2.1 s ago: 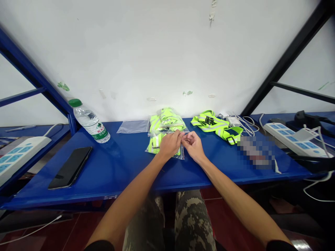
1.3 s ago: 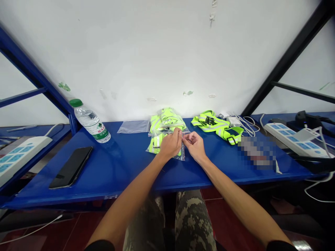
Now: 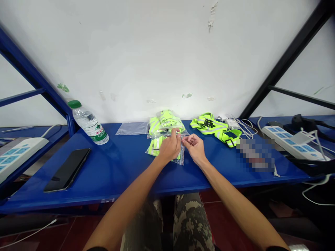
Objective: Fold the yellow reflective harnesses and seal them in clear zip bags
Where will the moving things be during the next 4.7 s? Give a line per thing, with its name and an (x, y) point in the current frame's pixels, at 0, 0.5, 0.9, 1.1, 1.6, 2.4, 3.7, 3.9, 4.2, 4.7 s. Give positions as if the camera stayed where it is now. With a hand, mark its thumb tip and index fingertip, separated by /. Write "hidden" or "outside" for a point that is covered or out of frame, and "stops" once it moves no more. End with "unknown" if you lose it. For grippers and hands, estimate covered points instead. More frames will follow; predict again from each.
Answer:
clear zip bag with folded yellow harness: (164, 148) (165, 149) (165, 148) (166, 148) (175, 147) (178, 149) (185, 106) (166, 114) (162, 118) (166, 122)
left hand: (180, 135)/(179, 131) (181, 135)/(180, 132) (182, 137)/(182, 132) (181, 134)/(180, 129) (167, 132)/(165, 137) (168, 131)/(170, 136) (154, 121)/(159, 113) (155, 127)/(159, 122) (162, 127)/(158, 118) (147, 131)/(144, 127)
right hand: (182, 140)/(189, 142) (182, 140)/(190, 141) (183, 139)/(187, 137) (184, 138)/(189, 138) (186, 135)/(183, 138) (178, 142)/(179, 137) (191, 116)/(196, 107) (176, 122)/(173, 113) (167, 129)/(168, 120) (166, 135)/(168, 123)

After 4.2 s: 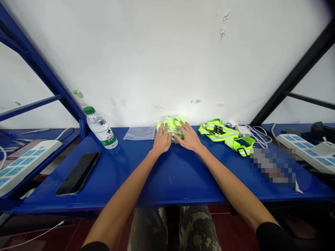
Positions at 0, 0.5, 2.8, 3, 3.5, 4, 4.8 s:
clear zip bag with folded yellow harness: (175, 127) (181, 132) stops
yellow reflective harness: (226, 136) (226, 136) (195, 139) (192, 162) (199, 158) (229, 135) (207, 144)
empty clear zip bag: (140, 133) (138, 135) (171, 171) stops
left hand: (170, 133)/(167, 123) (156, 136)/(152, 132) (147, 91)/(153, 98) (156, 94)/(159, 97) (153, 101)/(160, 99) (151, 121)/(153, 113) (189, 121)/(187, 113)
right hand: (175, 135)/(177, 126) (175, 141)/(177, 129) (214, 131)/(218, 127) (197, 141)/(191, 139) (194, 134)/(191, 131) (236, 99)/(234, 100) (222, 110)/(226, 109)

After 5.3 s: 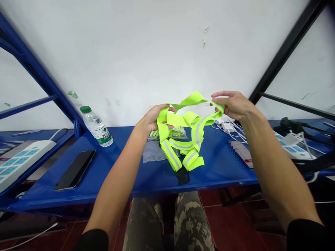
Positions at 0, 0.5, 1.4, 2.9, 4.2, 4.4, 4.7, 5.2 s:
yellow reflective harness: (186, 134) (180, 137) (177, 137) (182, 144) (187, 131) (184, 137) (182, 139) (183, 136)
left hand: (170, 107)/(173, 110) (175, 105)/(173, 100) (181, 94)/(183, 102) (151, 116)/(154, 115) (170, 113)/(162, 104) (191, 125)/(188, 107) (171, 111)/(177, 107) (169, 113)/(172, 107)
right hand: (212, 100)/(214, 97) (199, 130)/(198, 127) unknown

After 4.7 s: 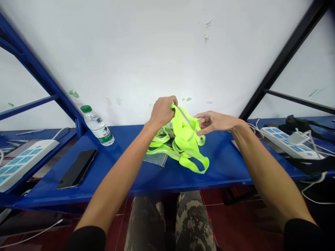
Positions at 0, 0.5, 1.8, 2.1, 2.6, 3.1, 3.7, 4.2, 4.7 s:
yellow reflective harness: (183, 138) (184, 135) (173, 136) (172, 137) (165, 135) (164, 132) (168, 136) stops
left hand: (172, 110)/(178, 105) (170, 112)/(172, 105) (179, 120)/(182, 114) (168, 114)/(176, 106) (165, 114)/(168, 108) (160, 105)/(162, 102) (166, 122)/(168, 118) (176, 115)/(183, 111) (166, 124)/(170, 118)
right hand: (199, 136)/(193, 129) (191, 130)/(187, 123) (190, 133)/(190, 129) (199, 136)/(200, 129) (201, 132)/(203, 129) (198, 148)/(191, 148) (214, 124)/(212, 117) (185, 149)/(183, 142) (213, 127)/(221, 117)

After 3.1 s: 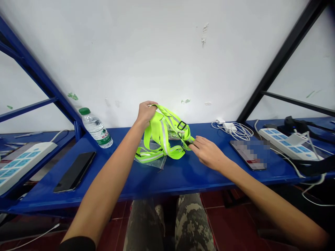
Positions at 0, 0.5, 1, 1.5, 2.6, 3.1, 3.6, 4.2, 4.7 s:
yellow reflective harness: (162, 135) (167, 138) (167, 141) (166, 140) (171, 140) (170, 138) (181, 132) (171, 121) (172, 131)
left hand: (159, 107)/(160, 105) (164, 124)/(167, 120) (175, 117)/(182, 114) (165, 127)/(168, 120) (150, 102)/(148, 103) (181, 101)/(178, 96) (183, 123)/(184, 116) (159, 117)/(156, 115) (165, 106)/(157, 96)
right hand: (196, 150)/(190, 150) (212, 126)/(210, 119) (183, 152)/(181, 144) (211, 129)/(218, 119) (235, 134)/(236, 132) (184, 134)/(182, 117) (189, 107)/(192, 98) (249, 75)/(262, 78) (197, 108)/(205, 101)

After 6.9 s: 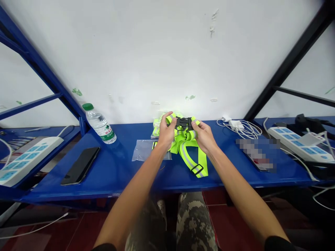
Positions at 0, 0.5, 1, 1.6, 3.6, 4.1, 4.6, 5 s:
yellow reflective harness: (186, 141) (186, 142) (185, 144) (186, 144) (190, 121) (198, 131) (206, 78) (193, 134)
left hand: (178, 117)/(172, 113) (177, 120)/(172, 116) (180, 125)/(178, 121) (183, 122)/(178, 122) (154, 101)/(156, 99) (160, 132)/(156, 129) unknown

